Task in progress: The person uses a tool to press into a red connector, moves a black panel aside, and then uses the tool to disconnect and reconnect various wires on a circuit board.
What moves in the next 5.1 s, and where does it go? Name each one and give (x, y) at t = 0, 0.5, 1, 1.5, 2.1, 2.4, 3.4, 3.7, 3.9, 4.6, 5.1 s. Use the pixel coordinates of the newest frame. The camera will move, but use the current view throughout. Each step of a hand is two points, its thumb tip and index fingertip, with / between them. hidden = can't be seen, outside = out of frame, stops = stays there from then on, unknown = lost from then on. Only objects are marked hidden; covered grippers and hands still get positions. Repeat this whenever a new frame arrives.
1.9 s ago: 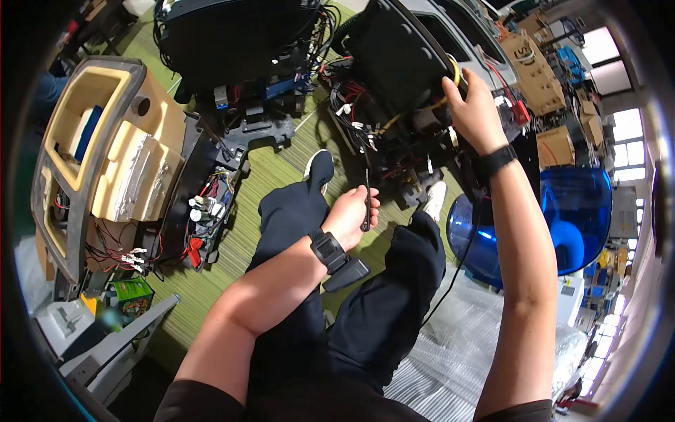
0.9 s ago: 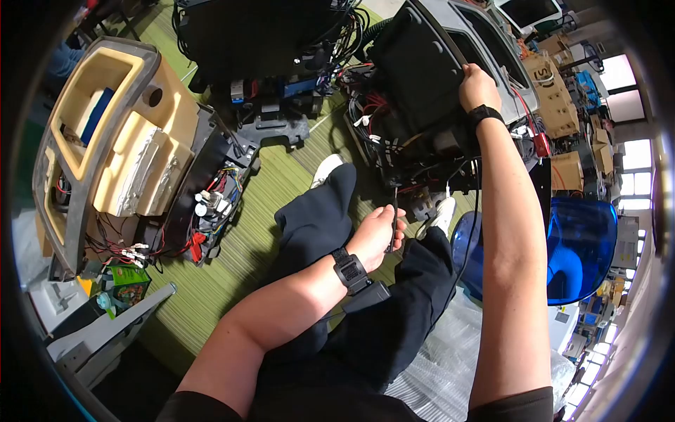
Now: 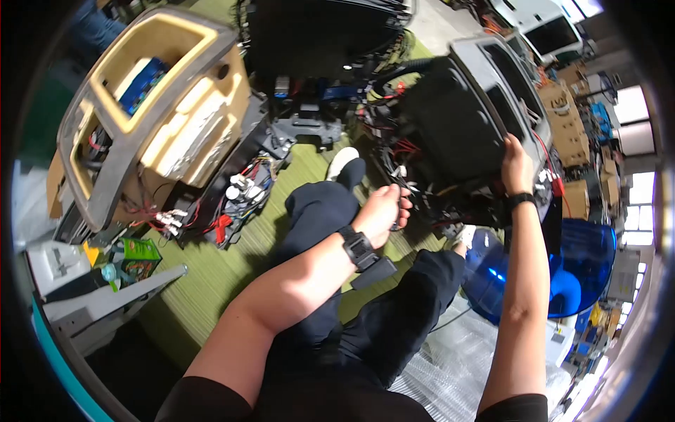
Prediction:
black tester screwdriver: (400, 204) (403, 185) (428, 220) (420, 238) (410, 243) (418, 242) (489, 222) (466, 217) (465, 210) (450, 208) (453, 209)
red power connector: hidden hidden hidden (364, 115) (356, 115) (351, 114) (463, 203) (457, 208) (457, 204) (451, 169) (454, 170)
grey and black wired robot chassis: (461, 129) (458, 129) (462, 144) stops
left hand: (395, 185)/(408, 195) (397, 172)/(410, 181) (424, 209)/(424, 214) (367, 127)/(366, 126) (360, 107)/(349, 108) (356, 118)/(353, 122) (449, 206)/(450, 203) (434, 199)/(440, 191) (441, 192)/(441, 203) (450, 154)/(453, 157) (453, 154)/(458, 159)
right hand: (509, 140)/(507, 136) (498, 158)/(509, 139) (431, 217)/(419, 217) (427, 223)/(416, 238) (415, 231)/(403, 247) (424, 229)/(411, 248) (489, 224)/(477, 220) (455, 216)/(461, 211) (453, 207)/(458, 206) (458, 204)/(440, 203) (460, 202)/(444, 201)

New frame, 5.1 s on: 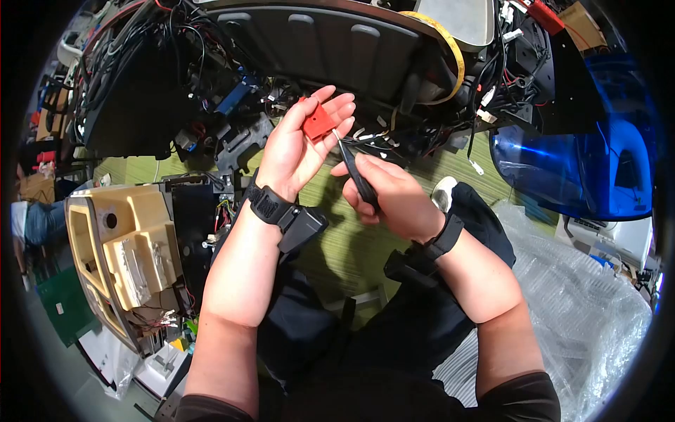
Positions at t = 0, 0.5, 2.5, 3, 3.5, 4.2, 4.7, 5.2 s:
red power connector: (317, 121) (318, 123) hidden hidden (331, 123) hidden hidden (332, 124)
right hand: (362, 158)/(336, 173) (357, 162)/(351, 178) (370, 163)/(346, 177) (369, 166)/(345, 184) stops

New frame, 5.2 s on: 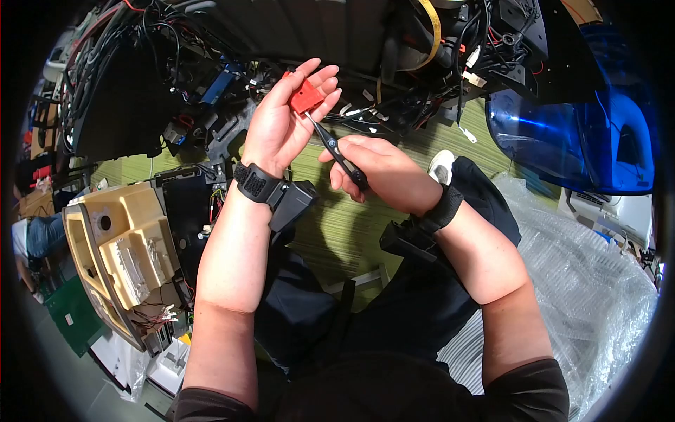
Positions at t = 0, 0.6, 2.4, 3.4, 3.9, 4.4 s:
black tester screwdriver: (340, 155) (340, 156) (346, 148) (351, 182) (376, 198) (362, 183)
red power connector: (306, 98) (304, 96) (302, 97) (269, 129) (185, 131) (242, 80)
left hand: (291, 71)/(316, 62) (295, 72)/(315, 64) (289, 72)/(313, 65) (260, 114)/(277, 117) (176, 131)/(209, 124) (249, 88)/(243, 106)
right hand: (343, 140)/(323, 160) (343, 141)/(324, 160) (351, 133)/(332, 153) (360, 178)/(348, 192) (387, 196)/(373, 206) (375, 183)/(366, 195)

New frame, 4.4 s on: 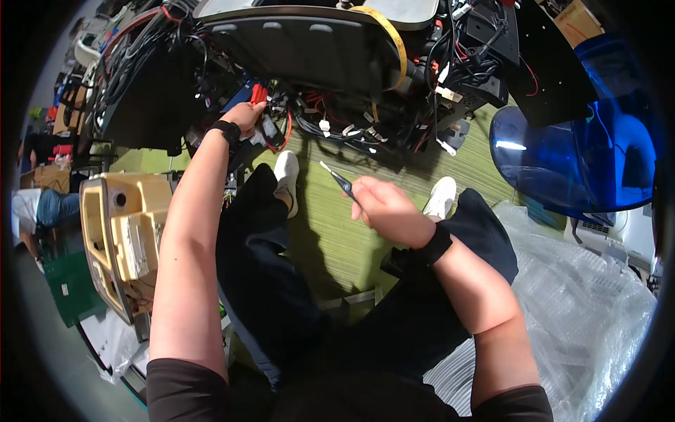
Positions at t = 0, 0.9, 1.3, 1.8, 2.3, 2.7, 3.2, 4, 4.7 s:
black tester screwdriver: (345, 187) (345, 173) (335, 175) (338, 179) (342, 168) (347, 172) (363, 159) (387, 151) (402, 161)
left hand: (263, 103)/(257, 118) (275, 88)/(276, 84) (278, 107)/(266, 105) (284, 130)/(291, 133) (295, 116)/(299, 118) (296, 124)/(301, 126) (301, 125)/(307, 127) (276, 107)/(272, 107) (265, 92)/(267, 89)
right hand: (356, 187)/(349, 199) (356, 172)/(359, 193) (345, 172)/(347, 191) (347, 180)/(350, 194) (350, 168)/(346, 178) (357, 175)/(356, 180) (375, 159)/(369, 171) (400, 158)/(396, 171) (413, 170)/(408, 172)

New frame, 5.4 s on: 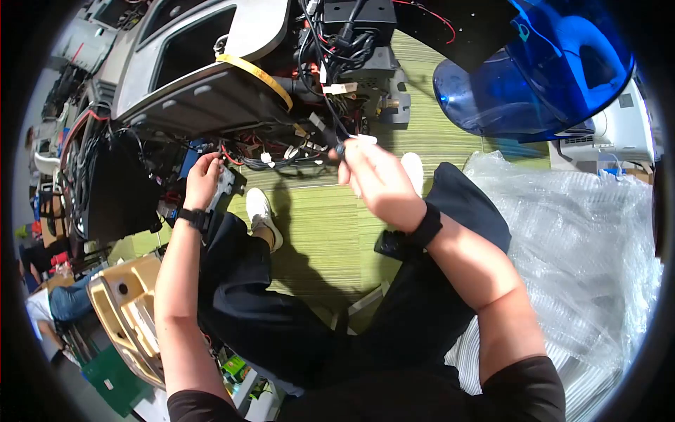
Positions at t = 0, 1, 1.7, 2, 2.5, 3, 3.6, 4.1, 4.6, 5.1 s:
black tester screwdriver: (332, 141) (510, 105) (505, 22) (505, 39) (500, 66) (511, 88) (552, 139) (576, 164) (580, 340) (568, 383)
grey and black wired robot chassis: (264, 79) (270, 53) (289, 53) (285, 49) (287, 48) (294, 47) (316, 47) (335, 48) stops
black hinged panel: (454, 26) (454, 26) (460, 22) (462, 41) (465, 56) (468, 61) (501, 90) (501, 120) stops
left hand: (217, 160)/(221, 157) (176, 76)/(151, 89) (183, 58)/(189, 64) (180, 53)/(184, 59) (189, 38)/(194, 44) (195, 27)/(198, 32) outside/(210, 7) (271, 221)/(268, 177) (346, 373)/(351, 350) outside
right hand: (351, 150)/(337, 158) (499, 101)/(493, 107) (507, 31)/(521, 18) (506, 46)/(509, 44) (502, 76)/(506, 74) (509, 92)/(512, 91) (547, 136)/(547, 132) (573, 165)/(579, 153) (574, 329)/(576, 321) (561, 375)/(564, 371)

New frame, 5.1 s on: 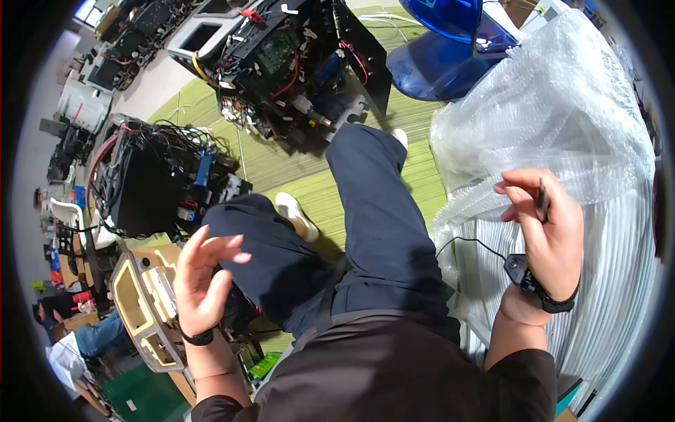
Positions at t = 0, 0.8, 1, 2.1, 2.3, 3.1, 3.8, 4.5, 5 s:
black tester screwdriver: (542, 202) (337, 65) (340, 75) (343, 121) (347, 112) (327, 83) (320, 71) (319, 93) (315, 96)
left hand: (225, 271)/(201, 220) (269, 89)/(274, 87) (288, 111)/(290, 113) (341, 107)/(345, 109) (341, 107)/(344, 109) (336, 118)/(339, 117) (310, 83)/(309, 83) (317, 80)/(325, 84) (314, 81)/(320, 85)
right hand: (515, 193)/(509, 179) (320, 67)/(334, 86) (336, 77)/(334, 90) (339, 124)/(346, 128) (341, 115)/(346, 121) (318, 84)/(323, 85) (320, 73)/(321, 71) (348, 81)/(351, 79) (431, 261)/(449, 268)

